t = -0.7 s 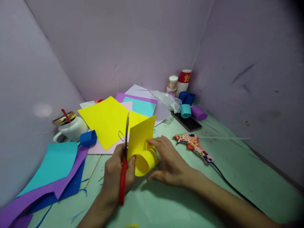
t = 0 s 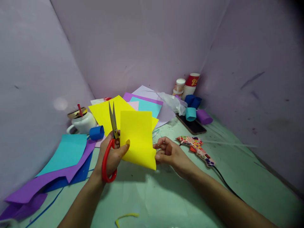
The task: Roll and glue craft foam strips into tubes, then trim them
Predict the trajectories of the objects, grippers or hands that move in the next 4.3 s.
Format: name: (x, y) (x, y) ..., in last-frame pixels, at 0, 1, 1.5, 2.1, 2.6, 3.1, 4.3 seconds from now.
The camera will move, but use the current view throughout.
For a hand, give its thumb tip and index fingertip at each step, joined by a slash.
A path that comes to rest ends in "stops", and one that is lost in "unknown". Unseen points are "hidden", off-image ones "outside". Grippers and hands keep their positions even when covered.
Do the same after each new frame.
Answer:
scissors with red and yellow handles: (115, 139) (126, 142) (125, 141) (122, 138) (124, 150) (122, 147) (115, 138)
curled yellow foam sheet: (138, 142) (141, 148) (142, 156) (142, 147) (153, 151) (152, 154) (139, 143)
left hand: (133, 142)/(126, 131) (135, 143)/(136, 140) unknown
right hand: (155, 158)/(157, 146) (160, 157)/(155, 152) (160, 171)/(154, 172) (156, 153)/(157, 141) (157, 155)/(155, 150) (157, 157)/(156, 154) (162, 146)/(154, 142)

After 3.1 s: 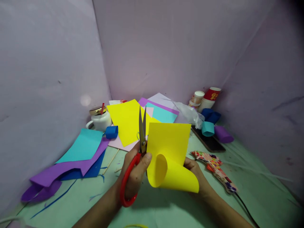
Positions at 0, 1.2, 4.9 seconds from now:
scissors with red and yellow handles: (143, 151) (135, 141) (132, 143)
curled yellow foam sheet: (170, 163) (158, 150) hidden
left hand: (153, 152)/(153, 135) (153, 145)/(150, 136) (143, 141)/(141, 141)
right hand: (173, 168)/(171, 165) (182, 157)/(171, 151) unknown

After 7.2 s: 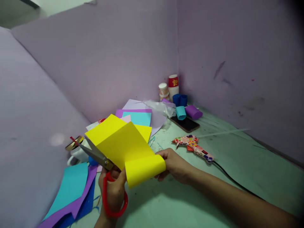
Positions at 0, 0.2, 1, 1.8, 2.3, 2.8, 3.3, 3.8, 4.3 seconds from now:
scissors with red and yellow handles: hidden hidden (111, 168) (110, 195) (112, 193) (111, 196) (113, 197) (114, 196) (117, 195)
curled yellow foam sheet: (141, 163) (142, 166) (154, 148) (157, 154) (156, 175) (157, 178) (157, 180) (156, 180) (155, 184)
right hand: (154, 169)/(146, 167) (153, 170)/(146, 166) (157, 156)/(154, 151) (162, 156)/(163, 147) (161, 164)/(162, 161) (160, 164)/(163, 163) (160, 165)/(163, 161) (161, 164)/(164, 161) (161, 166)/(163, 166)

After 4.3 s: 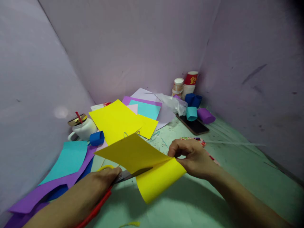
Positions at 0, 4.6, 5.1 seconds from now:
curled yellow foam sheet: (159, 177) (148, 195) (147, 183)
flat yellow foam offcut: hidden (115, 190) (123, 156)
right hand: (167, 161)/(170, 161) (161, 175)/(162, 178) (158, 170)/(160, 171)

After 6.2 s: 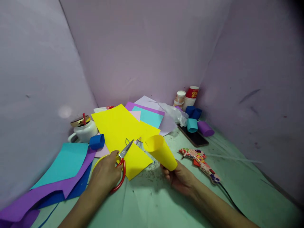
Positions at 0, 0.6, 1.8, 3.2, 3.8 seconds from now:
curled yellow foam sheet: (161, 152) (148, 177) (156, 166) (160, 175) (164, 171)
left hand: (121, 160)/(121, 155) (134, 165)/(137, 168) (154, 181)/(153, 166) (152, 170)/(151, 171) (122, 163)/(121, 161)
right hand: (162, 163)/(162, 162) (152, 182)/(152, 176) (154, 192)/(153, 152) (158, 172)/(156, 169) (161, 162)/(158, 159)

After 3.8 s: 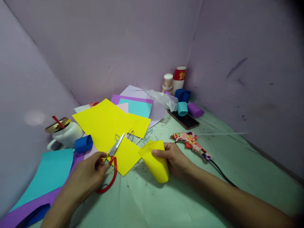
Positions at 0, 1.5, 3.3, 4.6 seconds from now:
scissors with red and yellow handles: (110, 156) hidden hidden (132, 170)
curled yellow foam sheet: (155, 162) (166, 150) (160, 163) (159, 163)
right hand: (151, 153)/(148, 150) (161, 144)/(158, 143) (151, 160)/(145, 154) (152, 157)/(149, 156)

